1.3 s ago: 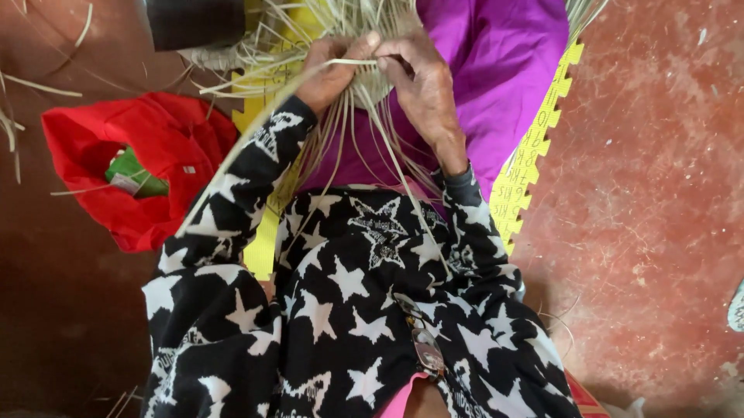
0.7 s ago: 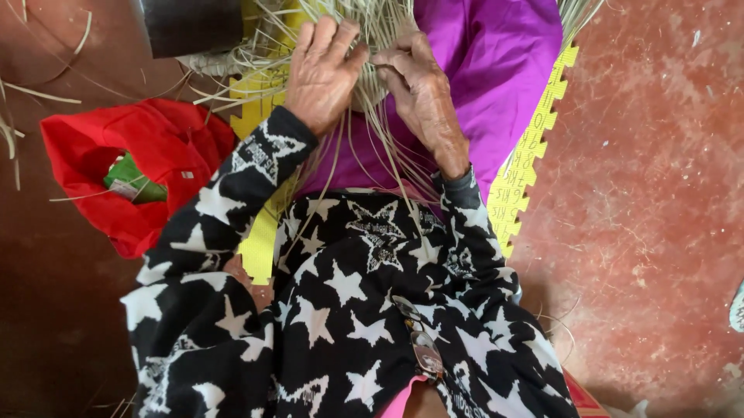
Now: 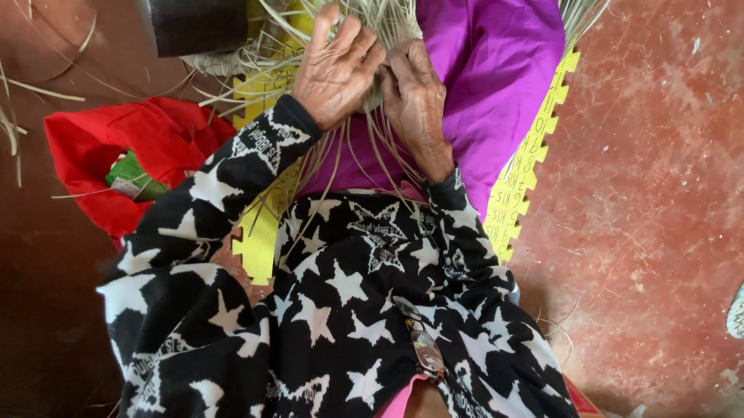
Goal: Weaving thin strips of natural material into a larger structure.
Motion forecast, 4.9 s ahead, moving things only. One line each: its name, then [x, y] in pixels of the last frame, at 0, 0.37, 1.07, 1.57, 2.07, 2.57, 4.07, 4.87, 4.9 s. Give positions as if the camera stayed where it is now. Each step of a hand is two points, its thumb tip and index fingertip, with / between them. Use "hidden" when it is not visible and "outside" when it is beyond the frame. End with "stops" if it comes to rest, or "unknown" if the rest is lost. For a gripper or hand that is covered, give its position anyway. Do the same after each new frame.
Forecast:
pale woven piece with loose fiber strips: [379, 46] [372, 51] [361, 59] [370, 62] [366, 61] [365, 65] [385, 61] [419, 37] [420, 34]
left hand: [365, 51]/[366, 54] [335, 47]/[333, 44] [291, 31]/[281, 19] [351, 80]/[355, 80] [353, 95]/[358, 95] [344, 85]/[349, 96] [363, 86]/[368, 92] [390, 44]/[392, 54] [390, 46]/[394, 52]
right hand: [389, 64]/[387, 60] [389, 69]/[377, 65] [393, 74]/[375, 59] [407, 81]/[390, 66] [367, 83]/[378, 79] [555, 35]/[544, 54] [398, 128]/[401, 137] [431, 127]/[408, 91] [419, 121]/[408, 93]

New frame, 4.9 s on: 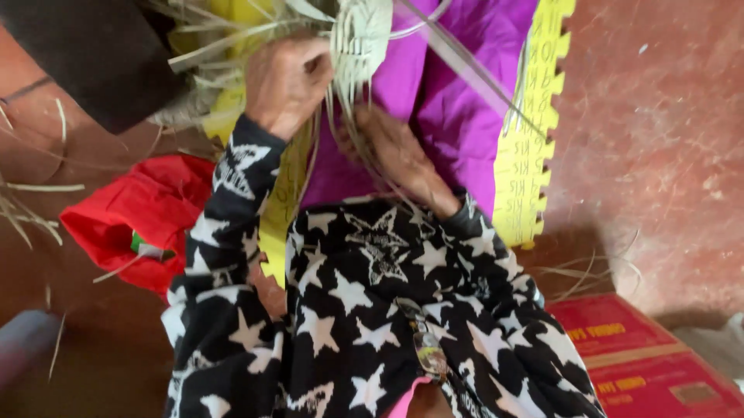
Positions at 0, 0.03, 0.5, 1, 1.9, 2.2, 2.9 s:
pale woven piece with loose fiber strips: [355, 37] [354, 35] [340, 42] [339, 52] [338, 48] [337, 51] [331, 53]
left hand: [323, 61]/[329, 69] [324, 61]/[332, 66] [322, 72]/[328, 86] [318, 96]/[319, 103] [327, 85]/[325, 97] [323, 87]/[324, 99] [317, 92]/[314, 105]
right hand: [404, 124]/[363, 100] [389, 123]/[359, 107] [341, 67]/[337, 56] [367, 66]/[350, 32] [340, 100]/[342, 102] [340, 103]/[346, 113] [332, 111]/[330, 103]

